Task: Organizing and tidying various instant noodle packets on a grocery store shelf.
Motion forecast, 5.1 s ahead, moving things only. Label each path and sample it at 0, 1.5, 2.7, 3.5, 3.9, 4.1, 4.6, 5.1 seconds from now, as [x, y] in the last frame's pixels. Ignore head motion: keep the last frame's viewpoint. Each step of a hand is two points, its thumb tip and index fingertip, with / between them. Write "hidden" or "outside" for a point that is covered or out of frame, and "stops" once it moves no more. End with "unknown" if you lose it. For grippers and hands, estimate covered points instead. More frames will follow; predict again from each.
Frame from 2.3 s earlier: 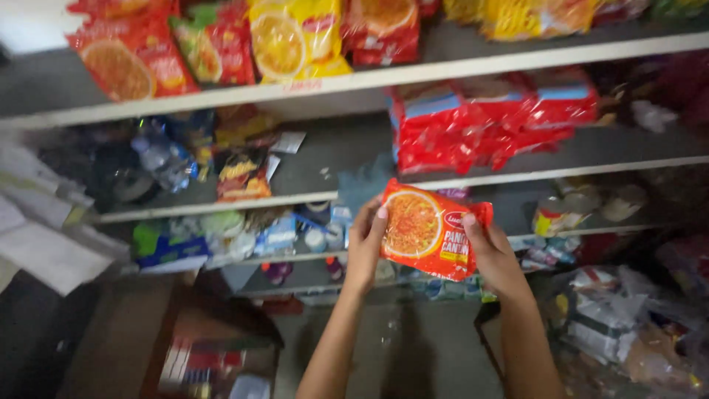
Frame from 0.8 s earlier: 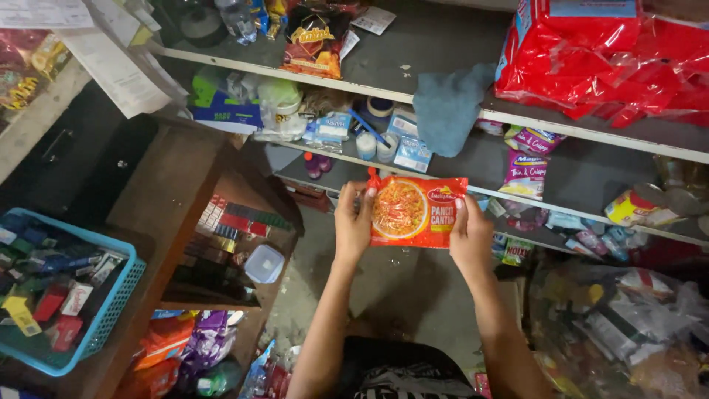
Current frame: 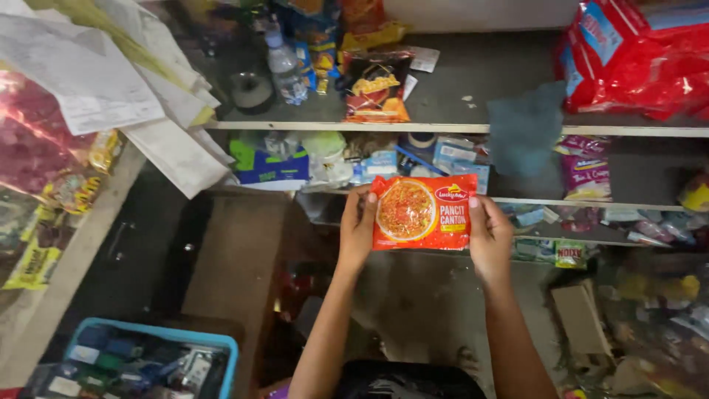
orange Pancit Canton noodle packet: [423, 212] outside outside outside outside outside outside outside
left hand: [373, 197]/[376, 192] outside outside outside outside outside outside outside
right hand: [475, 202]/[462, 202] outside outside outside outside outside outside outside

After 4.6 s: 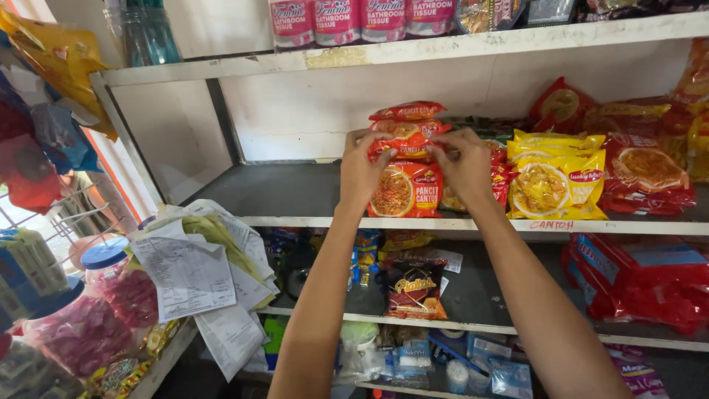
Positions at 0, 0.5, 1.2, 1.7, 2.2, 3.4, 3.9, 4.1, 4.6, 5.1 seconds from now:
orange Pancit Canton noodle packet: [408, 139] [410, 137] [409, 145] [407, 140] [407, 163] [405, 188] [401, 185] [403, 187] [405, 194] [405, 194]
left hand: [394, 152]/[388, 136] [387, 159]/[390, 139] [395, 177]/[387, 148] [389, 173]/[384, 146] [390, 193]/[381, 180] [385, 198]/[369, 181] [394, 189]/[386, 162] [397, 196]/[387, 165] [407, 234]/[401, 200] [434, 264]/[433, 229]
right hand: [430, 149]/[434, 137] [429, 158]/[433, 146] [428, 168]/[448, 132] [426, 161]/[431, 150] [427, 192]/[434, 181] [433, 197]/[448, 185] [418, 201]/[421, 167] [422, 216]/[428, 181] [422, 238]/[431, 200] [442, 269]/[447, 228]

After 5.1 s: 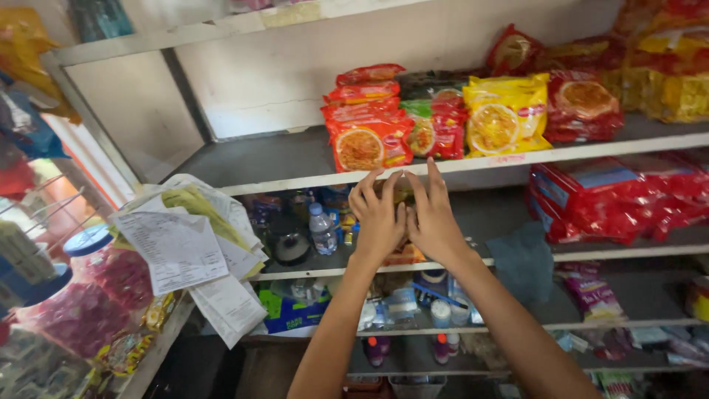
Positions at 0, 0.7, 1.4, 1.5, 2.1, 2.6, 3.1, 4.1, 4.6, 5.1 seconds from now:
dark red Pancit Canton noodle packet: [584, 104] [584, 104] [591, 103] [590, 100] [670, 85] [648, 208] [543, 250] [496, 217] [499, 212] [508, 217]
left hand: [403, 206]/[398, 173] [543, 175]/[550, 134] [582, 140]/[580, 105] [581, 140]/[574, 106] [632, 133]/[618, 95] [601, 221]/[554, 199] [508, 256]/[468, 248] [473, 227]/[448, 217] [495, 255]/[478, 228] [492, 267]/[470, 239]
right hand: [410, 209]/[410, 170] [558, 180]/[568, 136] [609, 99]/[598, 98] [617, 90]/[603, 91] [655, 92]/[697, 76] [642, 223]/[662, 196] [561, 249]/[558, 245] [494, 246]/[499, 218] [500, 254]/[501, 218] [503, 252]/[511, 216]

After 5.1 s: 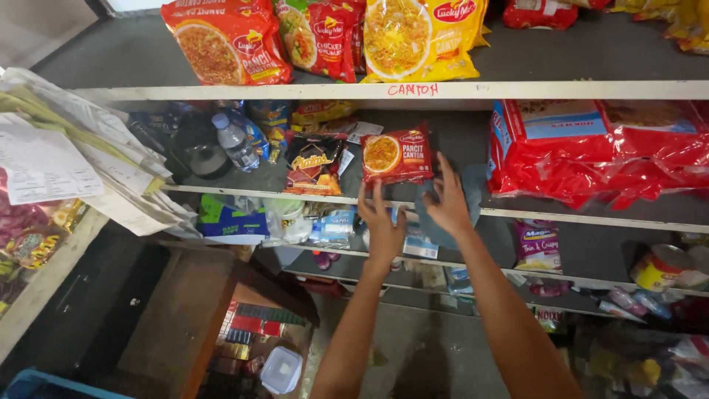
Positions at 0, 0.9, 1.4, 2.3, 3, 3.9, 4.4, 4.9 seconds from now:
small red chicken noodle packet: outside outside outside outside outside [569, 30] [465, 216] [439, 229]
left hand: [404, 211]/[379, 179] [424, 224]/[416, 192] [555, 124]/[573, 71] [535, 47]/[547, 31] [558, 36]/outside [581, 51]/outside [453, 215]/[428, 172] [419, 235]/[404, 216]
right hand: [426, 194]/[442, 152] [435, 212]/[436, 178] [578, 109]/[577, 59] [627, 33]/outside outside [652, 49]/outside [495, 230]/[523, 172] [456, 244]/[469, 240]

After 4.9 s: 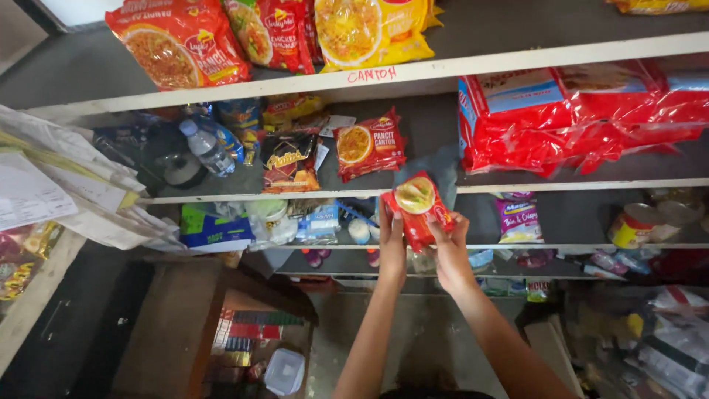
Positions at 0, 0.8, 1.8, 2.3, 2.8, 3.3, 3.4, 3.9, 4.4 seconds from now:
dark red Pancit Canton noodle packet: [370, 145] [370, 145] [370, 145] [363, 140] [364, 156] [502, 124] [573, 51] outside outside
small red chicken noodle packet: [419, 209] [435, 152] [430, 149] [436, 155] stops
left hand: [398, 215]/[383, 199] [432, 167]/[422, 155] [430, 185]/[414, 156] [369, 181]/[346, 160] [358, 176]/[355, 173] [445, 164]/[421, 169] [482, 105]/[460, 93] outside outside
right hand: [434, 221]/[447, 216] [447, 164]/[459, 144] [439, 194]/[441, 164] [400, 174]/[393, 144] [397, 185]/[396, 165] [512, 157]/[531, 127] [563, 99]/[621, 51] outside [554, 9]/outside

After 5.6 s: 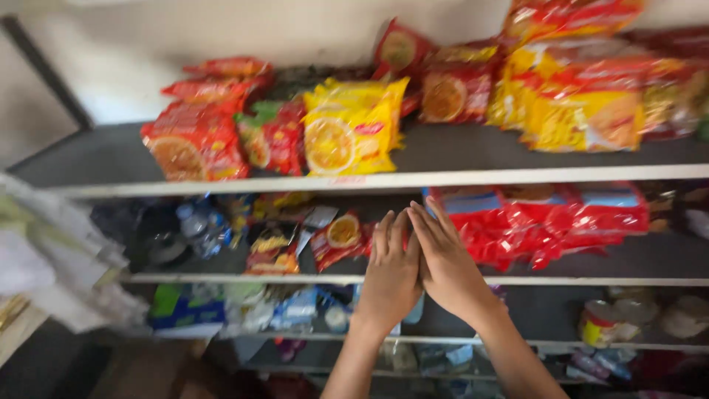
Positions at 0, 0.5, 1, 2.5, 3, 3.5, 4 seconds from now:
dark red Pancit Canton noodle packet: [339, 238] [339, 238] [339, 238] [343, 276] [365, 308] [452, 226] [484, 117]
left hand: [418, 264]/[413, 216] [357, 306]/[352, 272] [357, 289]/[348, 260] [313, 302]/[301, 289] [336, 312]/[328, 287] [400, 239]/[387, 220] [457, 131]/[441, 108]
right hand: [423, 259]/[412, 211] [361, 299]/[352, 268] [355, 290]/[348, 262] [366, 294]/[366, 288] [395, 303]/[401, 289] [468, 236]/[507, 186] [507, 126]/[539, 92]

